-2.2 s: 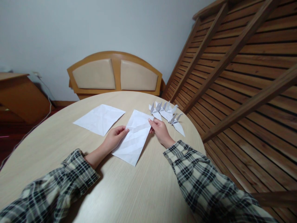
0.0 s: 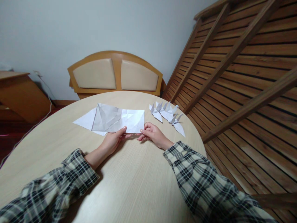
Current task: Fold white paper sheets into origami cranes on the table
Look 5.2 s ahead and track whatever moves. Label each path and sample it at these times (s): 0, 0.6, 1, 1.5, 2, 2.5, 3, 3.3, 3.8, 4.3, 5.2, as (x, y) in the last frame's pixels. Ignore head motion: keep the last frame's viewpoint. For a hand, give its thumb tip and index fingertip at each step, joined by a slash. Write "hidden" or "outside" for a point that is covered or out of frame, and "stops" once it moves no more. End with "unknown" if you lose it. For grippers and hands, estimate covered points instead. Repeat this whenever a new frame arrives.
creased white origami paper: (119, 120) (123, 121) (124, 121) (124, 120) (124, 119) (123, 117) (124, 117) (123, 117) (123, 118) (123, 118) (132, 119)
left hand: (129, 127)/(130, 131) (128, 129)/(129, 129) (130, 130)/(129, 133) (131, 131)/(130, 131) (128, 131)/(132, 133) (127, 126)/(135, 133) (129, 128)/(134, 133) (130, 128)/(134, 133) (129, 128)/(134, 134) (130, 127)/(133, 134) (135, 131)/(137, 141)
right hand: (140, 130)/(143, 130) (144, 130)/(139, 120) (144, 130)/(139, 127) (145, 130)/(139, 126) (145, 127)/(142, 123) (144, 123)/(147, 126) (145, 124)/(149, 125) (144, 124)/(149, 125) (145, 124)/(147, 122) (146, 121)/(149, 119) (141, 124)/(141, 137)

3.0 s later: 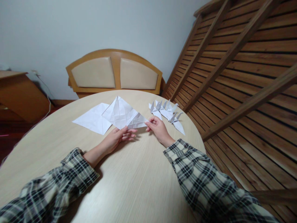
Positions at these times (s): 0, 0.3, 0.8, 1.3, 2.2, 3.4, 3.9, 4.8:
creased white origami paper: (123, 115) (123, 115) (122, 116) (122, 116) (131, 117) (118, 111) (127, 112) (128, 114)
left hand: (129, 126)/(134, 131) (129, 126)/(134, 132) (129, 126)/(133, 132) (130, 125)/(133, 132) (135, 129)/(136, 139) (125, 122)/(125, 127) (128, 124)/(127, 131) (123, 124)/(127, 122)
right hand: (144, 122)/(149, 123) (144, 122)/(149, 123) (145, 122)/(146, 120) (146, 119)/(149, 118) (141, 123)/(140, 135) (155, 113)/(152, 122) (147, 119)/(148, 124) (146, 122)/(143, 124)

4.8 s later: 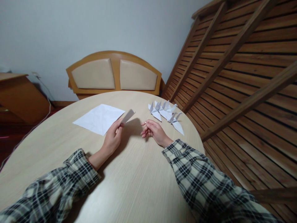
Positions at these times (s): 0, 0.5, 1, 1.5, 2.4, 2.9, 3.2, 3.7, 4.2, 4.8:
creased white origami paper: (128, 116) (127, 120) (128, 121) (128, 121) (126, 118) (127, 118) (128, 118) (127, 119) (127, 120) (130, 122)
left hand: (123, 126)/(127, 123) (121, 123)/(122, 126) (123, 124)/(124, 126) (123, 125)/(124, 126) (122, 122)/(122, 125) (123, 123)/(125, 124) (125, 124)/(126, 127) (128, 125)/(129, 126) (128, 126)/(128, 127) (132, 130)/(130, 131)
right hand: (145, 123)/(142, 125) (145, 126)/(147, 114) (146, 128)/(141, 115) (145, 129)/(139, 125) (143, 126)/(140, 128) (142, 124)/(145, 127) (142, 124)/(145, 127) (142, 125)/(145, 127) (141, 127)/(145, 126) (145, 123)/(147, 122)

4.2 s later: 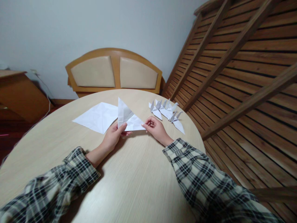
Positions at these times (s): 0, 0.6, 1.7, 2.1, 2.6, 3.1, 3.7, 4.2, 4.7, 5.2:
creased white origami paper: (128, 118) (130, 120) (135, 121) (135, 119) (133, 118) (133, 118) (131, 116) (129, 114) (136, 127) (137, 132)
left hand: (129, 124)/(128, 125) (132, 128)/(130, 129) (137, 133)/(135, 137) (135, 130)/(131, 136) (133, 129)/(129, 135) (132, 129)/(129, 135) (130, 126)/(129, 129) (125, 123)/(124, 125) (129, 129)/(128, 132) (128, 131)/(127, 135)
right hand: (141, 125)/(146, 124) (146, 121)/(148, 120) (138, 126)/(140, 134) (145, 120)/(142, 133) (151, 116)/(147, 128) (154, 114)/(148, 125) (153, 114)/(148, 125) (151, 116)/(148, 128) (148, 119)/(144, 126) (143, 125)/(146, 130)

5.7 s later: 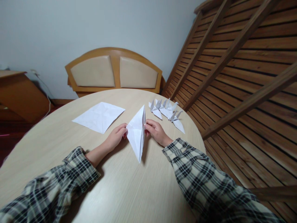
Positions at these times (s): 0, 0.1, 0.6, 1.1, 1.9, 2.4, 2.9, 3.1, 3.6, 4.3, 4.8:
creased white origami paper: (136, 132) (137, 131) (137, 133) (138, 132) (141, 124) (144, 122) (140, 118) (135, 119) (135, 121) (137, 126) (134, 131)
left hand: (127, 130)/(127, 134) (127, 131)/(127, 134) (128, 130)/(130, 130) (131, 126)/(130, 119) (140, 137)/(134, 116) (137, 132)/(135, 112) (130, 122)/(137, 111) (132, 120)/(135, 112) (134, 119)/(135, 115) (131, 115)/(134, 121) (133, 118)/(133, 123)
right hand: (143, 124)/(145, 130) (142, 125)/(144, 129) (141, 131)/(139, 129) (138, 135)/(134, 129) (137, 126)/(136, 119) (140, 123)/(137, 118) unknown

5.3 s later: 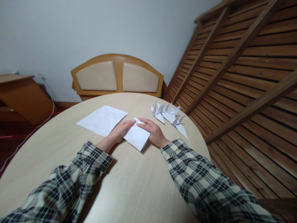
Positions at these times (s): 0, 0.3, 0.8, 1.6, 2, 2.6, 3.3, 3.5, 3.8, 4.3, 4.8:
creased white origami paper: (137, 135) (137, 135) (137, 135) (139, 137) (136, 129) (136, 128) (140, 123) stops
left hand: (136, 122)/(137, 126) (137, 122)/(138, 126) (136, 120)/(136, 125) (136, 124)/(136, 126) (131, 120)/(130, 123) stops
right hand: (143, 129)/(135, 125) (143, 129)/(136, 126) (143, 129)/(136, 127) (143, 128)/(139, 129) (143, 129)/(137, 126) (134, 135)/(131, 136) (136, 132)/(133, 133) (137, 133)/(134, 135) (137, 133)/(134, 135) (139, 132)/(135, 134) (137, 134)/(133, 134)

